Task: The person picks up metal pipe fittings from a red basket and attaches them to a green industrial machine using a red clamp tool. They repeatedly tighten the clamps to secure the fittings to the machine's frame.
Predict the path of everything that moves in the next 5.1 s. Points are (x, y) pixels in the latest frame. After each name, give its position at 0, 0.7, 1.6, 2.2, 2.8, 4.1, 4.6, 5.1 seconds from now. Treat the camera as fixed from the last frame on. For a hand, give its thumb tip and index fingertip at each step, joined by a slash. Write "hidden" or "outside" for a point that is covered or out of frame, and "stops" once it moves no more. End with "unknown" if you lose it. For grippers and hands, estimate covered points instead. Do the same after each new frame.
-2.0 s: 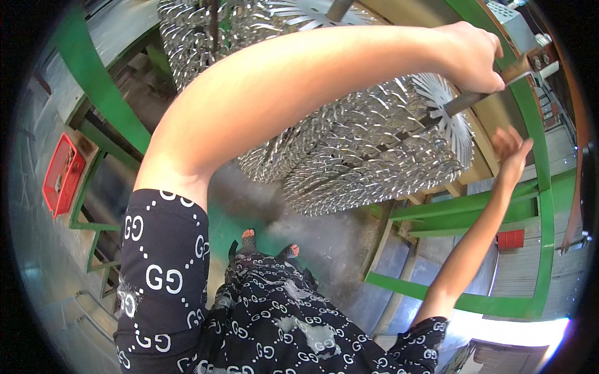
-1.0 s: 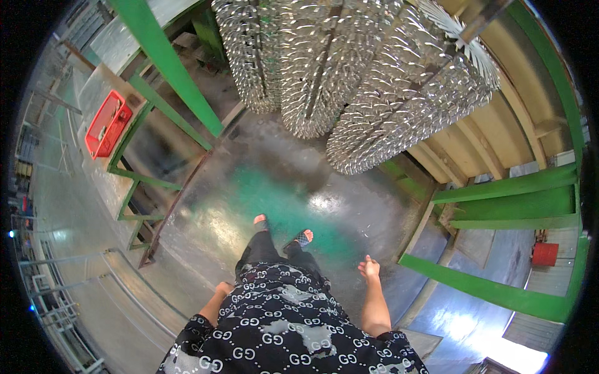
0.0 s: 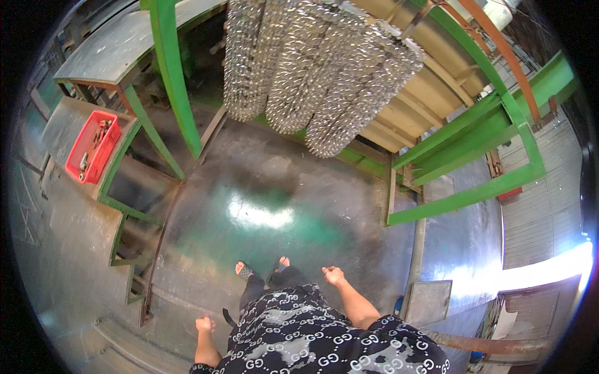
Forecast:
red C-clamp: hidden hidden hidden hidden hidden (92, 173) (97, 180) (72, 157)
left hand: (207, 314)/(207, 316) (232, 312)/(230, 312) (171, 305)/(172, 306) (204, 299)/(204, 300) (205, 315)/(203, 317) (150, 274)/(155, 278) (98, 226)/(99, 226) (77, 167)/(79, 165)
right hand: (321, 268)/(325, 270) (303, 274)/(307, 273) (254, 282)/(259, 278) (296, 263)/(299, 267) (267, 237)/(275, 241) (98, 164)/(102, 161) (104, 178)/(106, 177) (68, 144)/(72, 143)

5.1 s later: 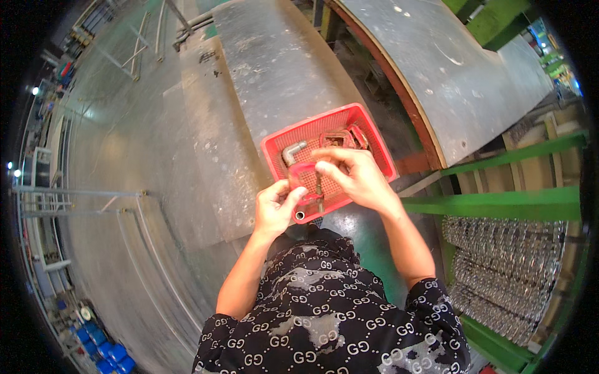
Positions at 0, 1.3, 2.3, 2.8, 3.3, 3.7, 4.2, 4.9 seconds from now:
red C-clamp: (306, 181) (289, 199) (299, 188) (293, 190) (294, 191) (300, 190) (306, 185) (309, 256)
rusty red C-clamp: (335, 140) (335, 140) (306, 180) (299, 184) (298, 188) (304, 187) (306, 181) (313, 249)
red C-clamp: hidden (340, 143) (340, 143) (340, 143) (346, 141) (347, 137) (310, 174) (318, 258)
left hand: (300, 191)/(301, 183) (286, 197)/(289, 194) (291, 174)/(301, 171) (283, 181)/(289, 171) (282, 187)/(289, 178) (291, 186)/(295, 175) (301, 183)/(304, 173) (308, 252)/(316, 229)
right hand: (320, 167)/(318, 155) (338, 184)/(346, 175) (312, 193)/(315, 184) (326, 197)/(332, 190) (346, 153)/(357, 150) (347, 146)/(355, 143) (324, 186)/(326, 177) (343, 270)/(350, 268)

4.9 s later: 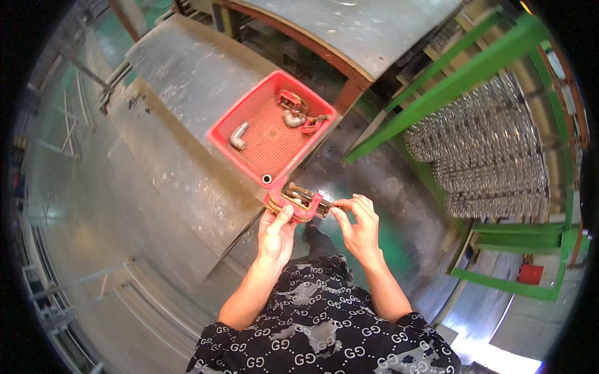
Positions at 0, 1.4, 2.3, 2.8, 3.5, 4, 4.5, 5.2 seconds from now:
red C-clamp: (291, 209) (397, 157) (392, 157) (394, 159) (424, 158) (409, 161) (400, 157) (403, 162)
rusty red C-clamp: (293, 206) (404, 153) (399, 154) (401, 156) (435, 167) (572, 156) hidden hidden
left hand: (288, 205)/(286, 185) (409, 155)/(405, 149) (402, 153)/(401, 151) (405, 155)/(402, 152) (437, 157)/(433, 159) (421, 152)/(419, 156) (409, 144)/(408, 148) (409, 148)/(408, 152)

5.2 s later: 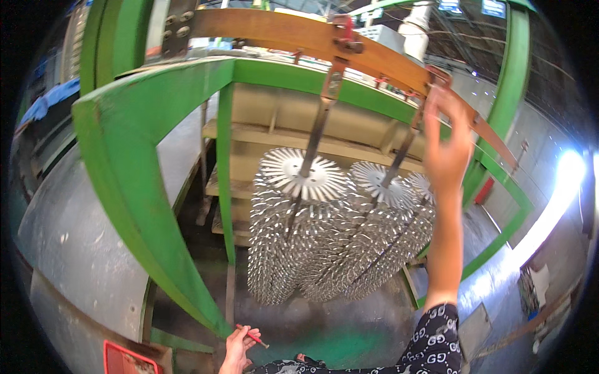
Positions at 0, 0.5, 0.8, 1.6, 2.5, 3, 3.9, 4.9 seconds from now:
red C-clamp: (254, 338) (276, 336) (299, 332) (496, 114) hidden hidden (486, 121) (486, 121)
short metal pipe: hidden hidden hidden hidden hidden hidden outside (250, 346)
left hand: (244, 327)/(249, 328) (274, 332)/(280, 331) (285, 330)/(295, 329) (304, 339)/(301, 336) (308, 341)/(311, 338) outside outside (263, 350)/(257, 357)
right hand: (430, 109)/(434, 96) (277, 346)/(279, 337) (304, 339)/(307, 329) (489, 114)/(489, 117) (418, 289)/(405, 263) (327, 354)/(331, 344) (325, 336)/(323, 333) (350, 28)/(368, 23)

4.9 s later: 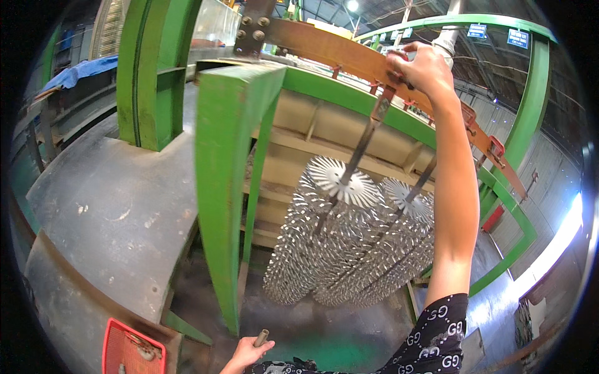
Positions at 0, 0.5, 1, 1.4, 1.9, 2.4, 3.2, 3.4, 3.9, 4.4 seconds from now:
red C-clamp: (398, 64) (406, 25) (307, 342) (355, 354) (369, 353) (347, 333) (331, 257) (361, 147) (367, 86) (380, 89)
short metal pipe: (261, 338) (239, 340) (269, 357) (326, 370) (331, 370) (296, 352) (308, 283) (346, 177) (360, 98) (375, 100)
left hand: (274, 343)/(266, 350) (254, 346)/(255, 344) (283, 362)/(282, 363) (342, 369)/(338, 363) (346, 365)/(345, 362) (313, 346)/(314, 347) (336, 271)/(332, 261) (366, 169)/(362, 148) (364, 99)/(366, 85) (372, 102)/(376, 87)
right hand: (394, 59)/(407, 55) (417, 34)/(422, 20) (315, 346)/(317, 338) (363, 361)/(367, 348) (383, 355)/(379, 344) (359, 335)/(354, 323) (350, 266)/(344, 254) (402, 244)/(394, 240) (404, 131)/(407, 119) (382, 91)/(387, 82)

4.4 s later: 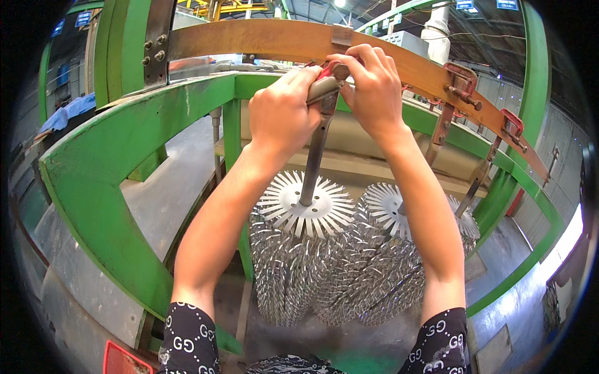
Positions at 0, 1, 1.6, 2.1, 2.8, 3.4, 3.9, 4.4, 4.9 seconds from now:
red C-clamp: (328, 71) (318, 81) (322, 73) (313, 77) (331, 56) stops
short metal pipe: (322, 89) (311, 102) (314, 96) (304, 99) (318, 81) (327, 75) stops
left hand: (318, 92)/(319, 71) (302, 101)/(307, 82) (300, 93)/(307, 77) (292, 99)/(301, 78) (309, 81)/(314, 64) (315, 81)/(314, 63) stops
right hand: (334, 73)/(335, 60) (335, 96)/(336, 68) (348, 73)/(341, 47) (331, 71)/(331, 61) (356, 59)/(360, 40) (357, 60)/(388, 49) (351, 43)/(388, 43) (348, 43)/(389, 48) (346, 43)/(386, 51)

